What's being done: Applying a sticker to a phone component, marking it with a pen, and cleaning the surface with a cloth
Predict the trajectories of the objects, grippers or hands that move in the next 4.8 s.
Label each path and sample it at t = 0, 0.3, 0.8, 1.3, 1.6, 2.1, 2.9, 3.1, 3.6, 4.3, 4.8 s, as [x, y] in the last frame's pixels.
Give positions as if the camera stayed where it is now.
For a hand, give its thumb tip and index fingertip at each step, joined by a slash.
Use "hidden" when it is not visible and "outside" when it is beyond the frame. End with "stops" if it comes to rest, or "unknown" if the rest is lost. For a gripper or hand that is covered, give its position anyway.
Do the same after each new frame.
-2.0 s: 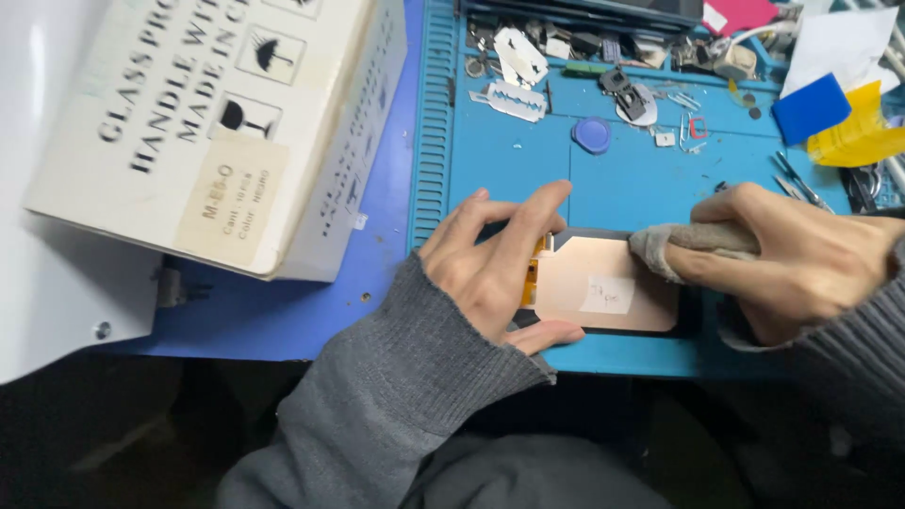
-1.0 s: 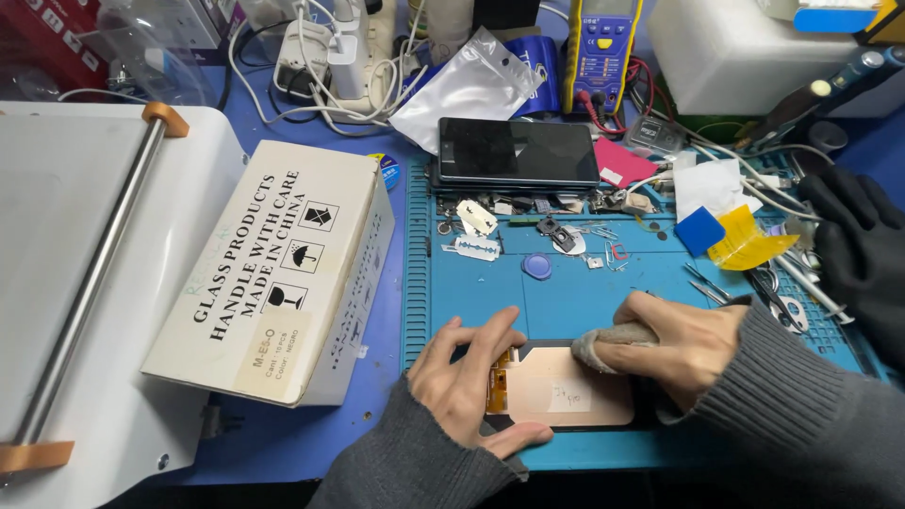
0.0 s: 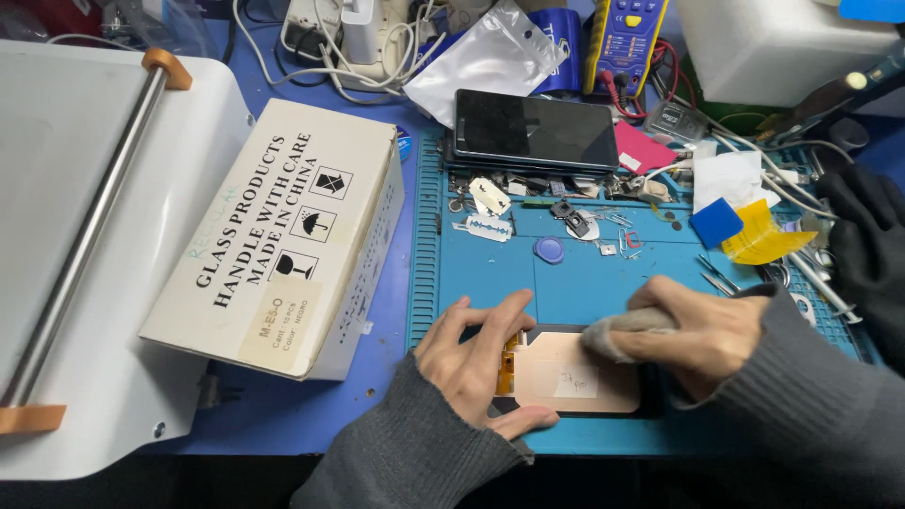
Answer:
grey rolled cleaning cloth: [619, 331] [638, 314] [564, 342] [611, 328] [551, 360] [550, 358] [556, 341] [558, 371] [557, 368] [559, 370] [563, 335]
left hand: [562, 416]/[523, 295] [568, 408]/[520, 290] [559, 415]/[515, 295] [554, 424]/[514, 299] [552, 414]/[512, 297] [548, 418]/[511, 297] [555, 419]/[514, 298] [540, 402]/[512, 298] [550, 402]/[514, 296] [545, 406]/[511, 297] [558, 431]/[510, 294]
right hand: [640, 354]/[599, 338] [667, 337]/[610, 329] [616, 352]/[608, 320] [611, 336]/[617, 313] [560, 374]/[541, 366] [566, 373]/[539, 370] [564, 372]/[558, 350] [571, 392]/[563, 362] [567, 386]/[541, 376] [569, 387]/[566, 359] [595, 402]/[548, 372]

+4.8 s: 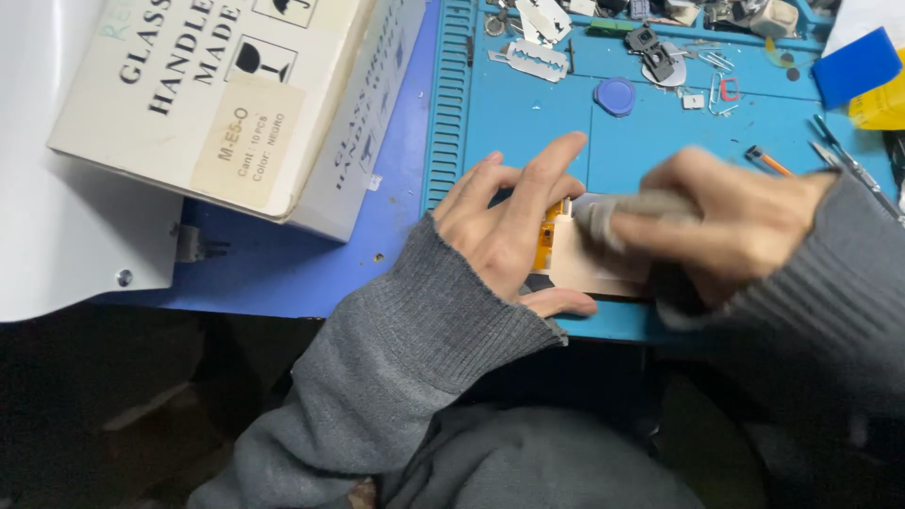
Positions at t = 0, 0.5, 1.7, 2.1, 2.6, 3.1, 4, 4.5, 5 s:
grey rolled cleaning cloth: [624, 212] [627, 218] [602, 284] [632, 311] [604, 282] [669, 303] [683, 305] [713, 330] [712, 319]
left hand: [597, 321]/[571, 146] [587, 311]/[575, 152] [538, 299]/[567, 170] [532, 295]/[566, 175] [532, 296]/[569, 179] [539, 294]/[567, 181] [541, 300]/[576, 185] [554, 307]/[579, 148] [608, 309]/[612, 168]
right hand: [650, 293]/[597, 254] [652, 245]/[615, 224] [625, 310]/[598, 280] [631, 335]/[629, 306] [624, 305]/[597, 304] [673, 330]/[634, 309] [685, 336]/[673, 300] [719, 369]/[682, 344] [714, 347]/[696, 318]

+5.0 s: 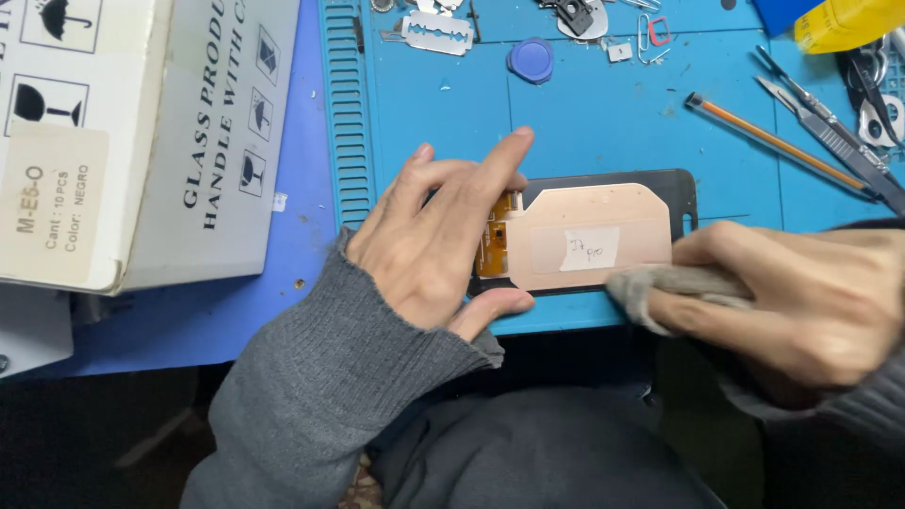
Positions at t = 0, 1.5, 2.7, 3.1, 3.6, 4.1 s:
grey rolled cleaning cloth: [669, 287] [749, 264] [733, 260] [705, 207] [719, 311] [703, 280]
left hand: [551, 296]/[517, 146] [554, 287]/[534, 170] [541, 282]/[541, 170] [539, 286]/[536, 173] stops
right hand: [672, 318]/[654, 288] [703, 294]/[710, 253] [727, 268]/[708, 215] [731, 272]/[715, 226] [735, 352]/[693, 287] [728, 324]/[670, 285]

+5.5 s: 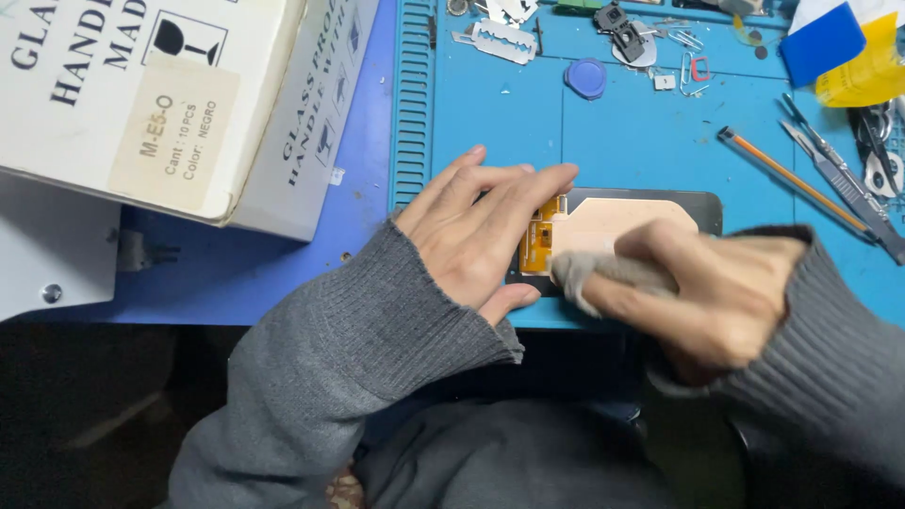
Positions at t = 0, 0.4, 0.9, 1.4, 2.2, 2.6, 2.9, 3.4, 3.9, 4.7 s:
grey rolled cleaning cloth: [604, 273] [601, 269] [614, 294] [607, 283] [601, 251] [634, 256] [632, 269] [612, 289] [596, 278] [599, 270]
right hand: [621, 284]/[587, 272] [622, 287]/[590, 278] [631, 302]/[595, 290] [626, 299]/[594, 281] [617, 266]/[583, 251] [644, 296]/[592, 285] [670, 296]/[615, 277] [612, 316]/[605, 310] [593, 301]/[588, 288] [613, 286]/[591, 284]

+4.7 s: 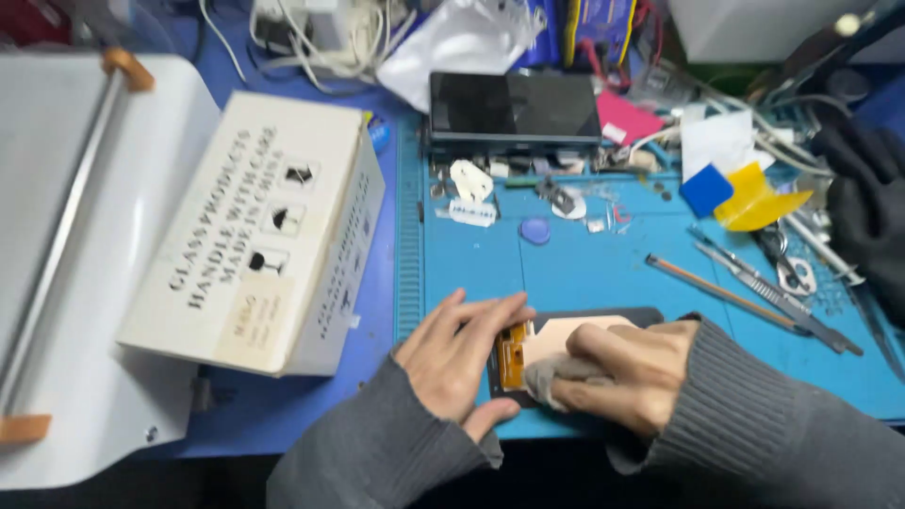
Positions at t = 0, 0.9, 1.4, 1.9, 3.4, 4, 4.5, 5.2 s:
grey rolled cleaning cloth: [557, 375] [562, 354] [562, 365] [565, 354] [619, 408] [722, 399] [686, 402] [680, 354]
left hand: [516, 412]/[522, 298] [518, 410]/[519, 297] [519, 410]/[521, 299] [517, 405]/[524, 299] [512, 411]/[514, 308] [514, 407]/[513, 308] [530, 398]/[516, 305] [521, 398]/[525, 294]
right hand: [569, 387]/[554, 387] [580, 385]/[569, 375] [579, 398]/[557, 375] [578, 396]/[556, 364] [632, 429]/[620, 423] [715, 417]/[733, 391] [711, 437]/[676, 398] [717, 416]/[662, 354]

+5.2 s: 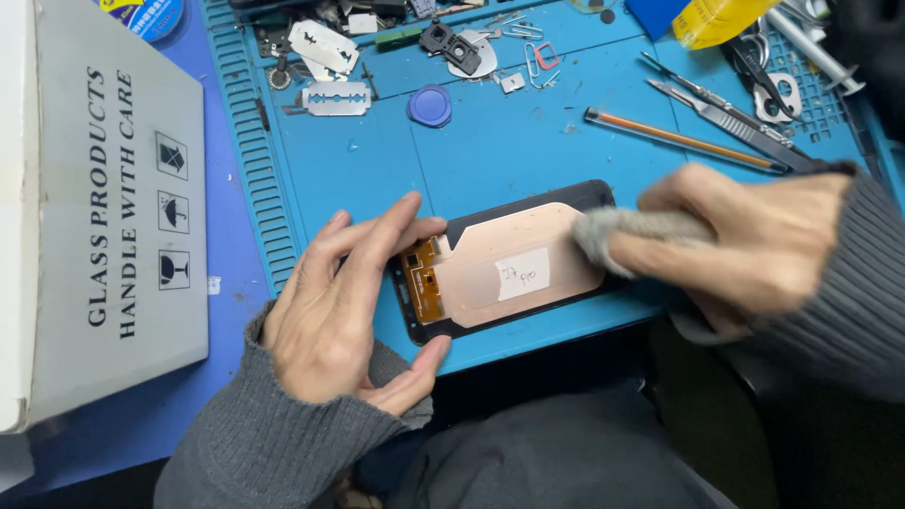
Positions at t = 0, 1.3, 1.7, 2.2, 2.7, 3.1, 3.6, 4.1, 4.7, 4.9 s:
grey rolled cleaning cloth: [633, 230] [635, 223] [592, 216] [636, 198] [542, 215] [553, 213] [540, 224] [595, 192] [518, 217] [508, 301]
left hand: [440, 333]/[407, 204] [453, 334]/[408, 210] [463, 331]/[398, 210] [461, 346]/[404, 206] [450, 341]/[393, 209] stops
right hand: [680, 294]/[611, 236] [684, 275]/[610, 229] [661, 256]/[576, 233] [623, 224]/[656, 207] [566, 253]/[533, 218] [589, 240]/[538, 235] [608, 255]/[512, 246] [587, 235]/[517, 238] [551, 276]/[525, 236] [520, 331]/[535, 304]

